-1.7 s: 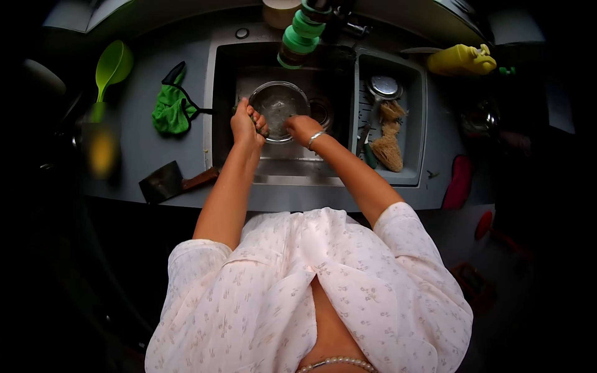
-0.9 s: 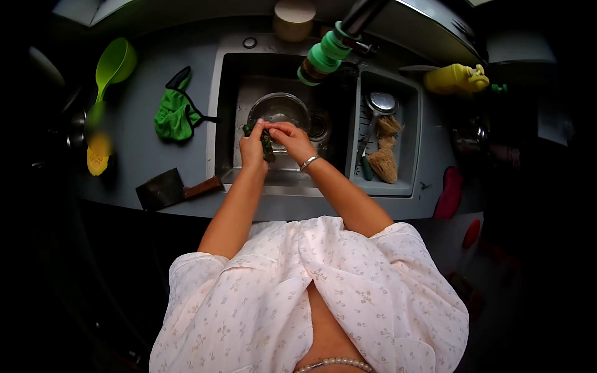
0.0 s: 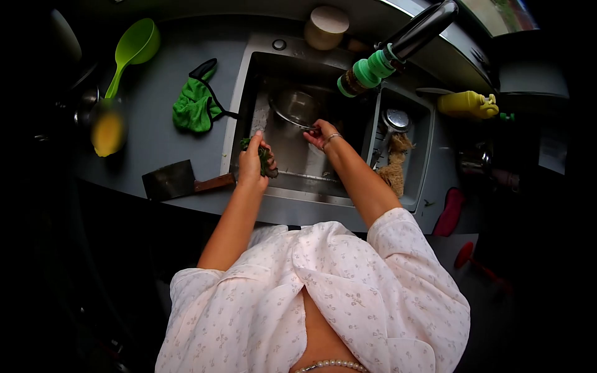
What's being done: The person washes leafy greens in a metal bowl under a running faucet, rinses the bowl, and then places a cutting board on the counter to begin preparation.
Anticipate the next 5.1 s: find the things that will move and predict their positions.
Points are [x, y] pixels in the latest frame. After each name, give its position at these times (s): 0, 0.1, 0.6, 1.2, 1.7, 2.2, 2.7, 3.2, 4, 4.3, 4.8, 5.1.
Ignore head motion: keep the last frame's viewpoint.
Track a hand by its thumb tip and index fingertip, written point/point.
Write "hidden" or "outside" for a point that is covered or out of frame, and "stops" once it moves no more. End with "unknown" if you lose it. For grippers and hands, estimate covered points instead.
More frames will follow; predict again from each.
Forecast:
round metal bowl: [297, 108] [306, 114] [321, 128] [287, 141] [312, 121] [295, 129] stops
bunch of leafy greens: [260, 157] [259, 156] [250, 139] [243, 146] [249, 147] [268, 149] [290, 133] [294, 128] [299, 133] stops
left hand: [260, 132]/[261, 145] [256, 129]/[259, 143] [239, 107]/[243, 120] [230, 115]/[235, 128] [229, 116]/[236, 130] [256, 122]/[263, 134] [275, 109]/[287, 115] [274, 113]/[278, 115] [292, 106]/[293, 102] [289, 95]/[297, 102] [343, 118]/[344, 117] [356, 130]/[355, 127]
right hand: [314, 124]/[314, 125] [319, 131]/[320, 132] [342, 144]/[340, 137] [314, 144]/[301, 124] [348, 125]/[339, 107] [312, 142]/[317, 135] [397, 89]/[405, 78] [403, 71]/[403, 60] [374, 106]/[371, 96] [376, 109]/[365, 101] [351, 120]/[355, 108] [366, 132]/[372, 123]

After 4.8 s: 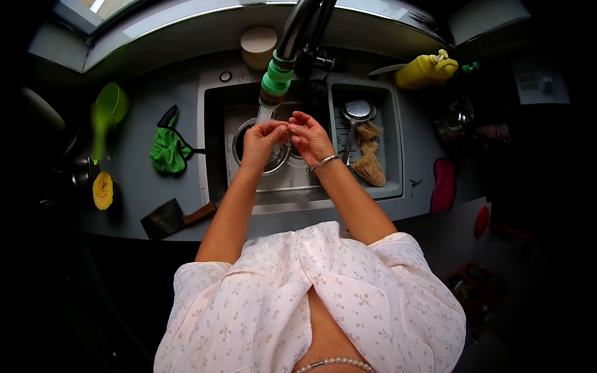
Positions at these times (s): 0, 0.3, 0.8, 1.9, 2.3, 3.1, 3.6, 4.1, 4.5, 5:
left hand: [284, 127]/[287, 126] [299, 135]/[299, 132] [310, 141]/[310, 139] [304, 147]/[304, 146] [298, 149]/[296, 146] [301, 149]/[303, 147] [285, 164]/[287, 164] [240, 117]/[246, 119] [299, 106]/[310, 110] [262, 161]/[254, 156]
right hand: [293, 127]/[297, 114] [309, 134]/[315, 123] [320, 140]/[324, 132] [308, 145]/[310, 134] [306, 146]/[304, 136] [305, 146]/[307, 140] [288, 162]/[287, 159] [273, 104]/[258, 108] [310, 104]/[302, 115] [273, 156]/[265, 150]

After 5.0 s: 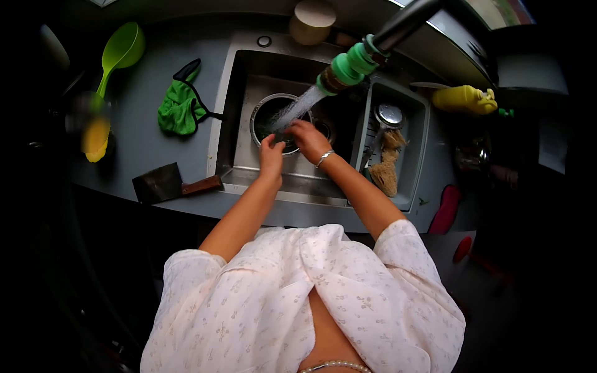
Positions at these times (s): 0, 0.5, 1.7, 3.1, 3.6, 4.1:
left hand: [283, 142]/[274, 134] [268, 144]/[254, 142] [258, 144]/[250, 141] [271, 127]/[263, 116] [274, 121]/[262, 114] [264, 109]/[268, 112]
right hand: [297, 140]/[289, 131] [279, 133]/[270, 127] [281, 137]/[269, 121] [290, 128]/[275, 121] [279, 123]/[279, 108] [283, 111]/[285, 111]

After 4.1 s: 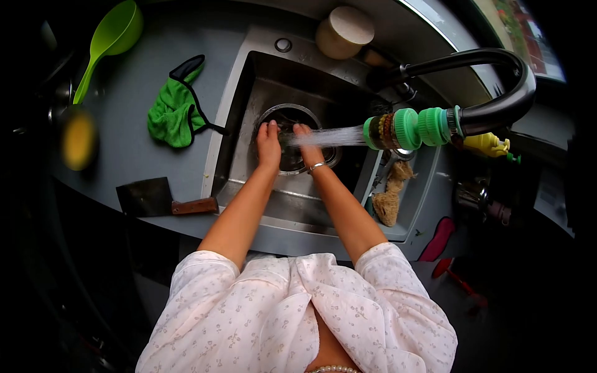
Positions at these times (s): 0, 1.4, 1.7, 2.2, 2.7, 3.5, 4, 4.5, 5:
chrome faucet lever: [407, 92] [421, 104] [421, 108] [415, 100] [409, 91] stops
left hand: [271, 123]/[275, 126] [272, 143]/[265, 126] [270, 145]/[263, 127] [279, 135]/[268, 121] [296, 146]/[291, 129] [309, 151]/[312, 155] [290, 147]/[304, 148] [295, 152]/[293, 148] [287, 151]/[284, 145]
right hand: [293, 129]/[294, 127] [423, 117]/[434, 103] [410, 119]/[428, 98] [304, 135]/[311, 125] [300, 138]/[297, 131] [321, 143]/[314, 143] [346, 145]/[337, 143] [394, 199]/[393, 196] [429, 242]/[426, 238]

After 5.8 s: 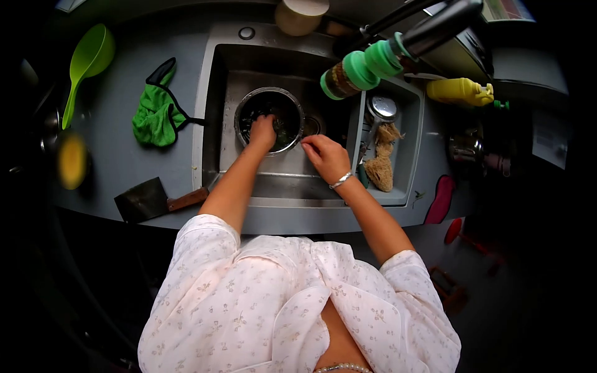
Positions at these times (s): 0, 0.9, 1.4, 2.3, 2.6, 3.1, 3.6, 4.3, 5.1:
left hand: [269, 131]/[271, 117] [266, 130]/[268, 118] [278, 126]/[277, 120] [258, 119]/[263, 115] [271, 118]/[268, 111] [269, 112]/[271, 111] [269, 112]/[271, 112] [274, 121]/[275, 119] [274, 114]/[272, 102]
right hand: [307, 146]/[307, 143] [276, 109]/[277, 108] [277, 117]/[279, 116] [421, 170]/[420, 173] [409, 174]/[414, 167] [290, 109]/[286, 101] [275, 110]/[275, 108] [276, 117]/[275, 112] [401, 155]/[400, 145]

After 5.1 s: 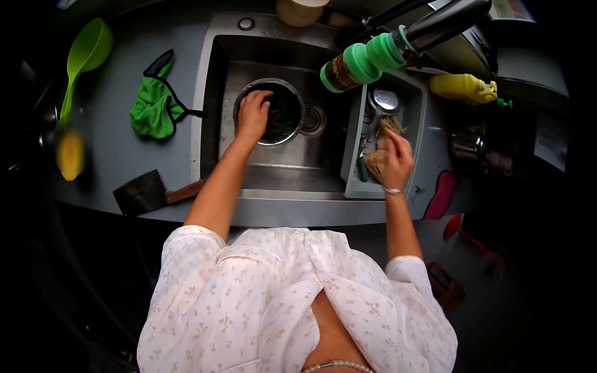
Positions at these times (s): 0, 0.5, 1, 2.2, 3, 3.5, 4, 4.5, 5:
bunch of leafy greens: [274, 118] [272, 116] [272, 117] [269, 115] [271, 109] [255, 109] [277, 118] [288, 126] [278, 127]
left hand: [273, 105]/[271, 94] [265, 107]/[264, 99] [265, 117]/[260, 98] [265, 120]/[266, 108] [267, 117]/[264, 103] [257, 92]/[257, 95] [260, 97]/[265, 96] [296, 120]/[299, 108] [265, 111]/[279, 121]
right hand: [401, 150]/[400, 140] [432, 194]/[432, 202] [424, 165]/[424, 157] [276, 124]/[272, 109] [275, 118]/[272, 101] [265, 126]/[270, 93] [304, 119]/[293, 110] [307, 105]/[293, 94] [284, 115]/[284, 101]

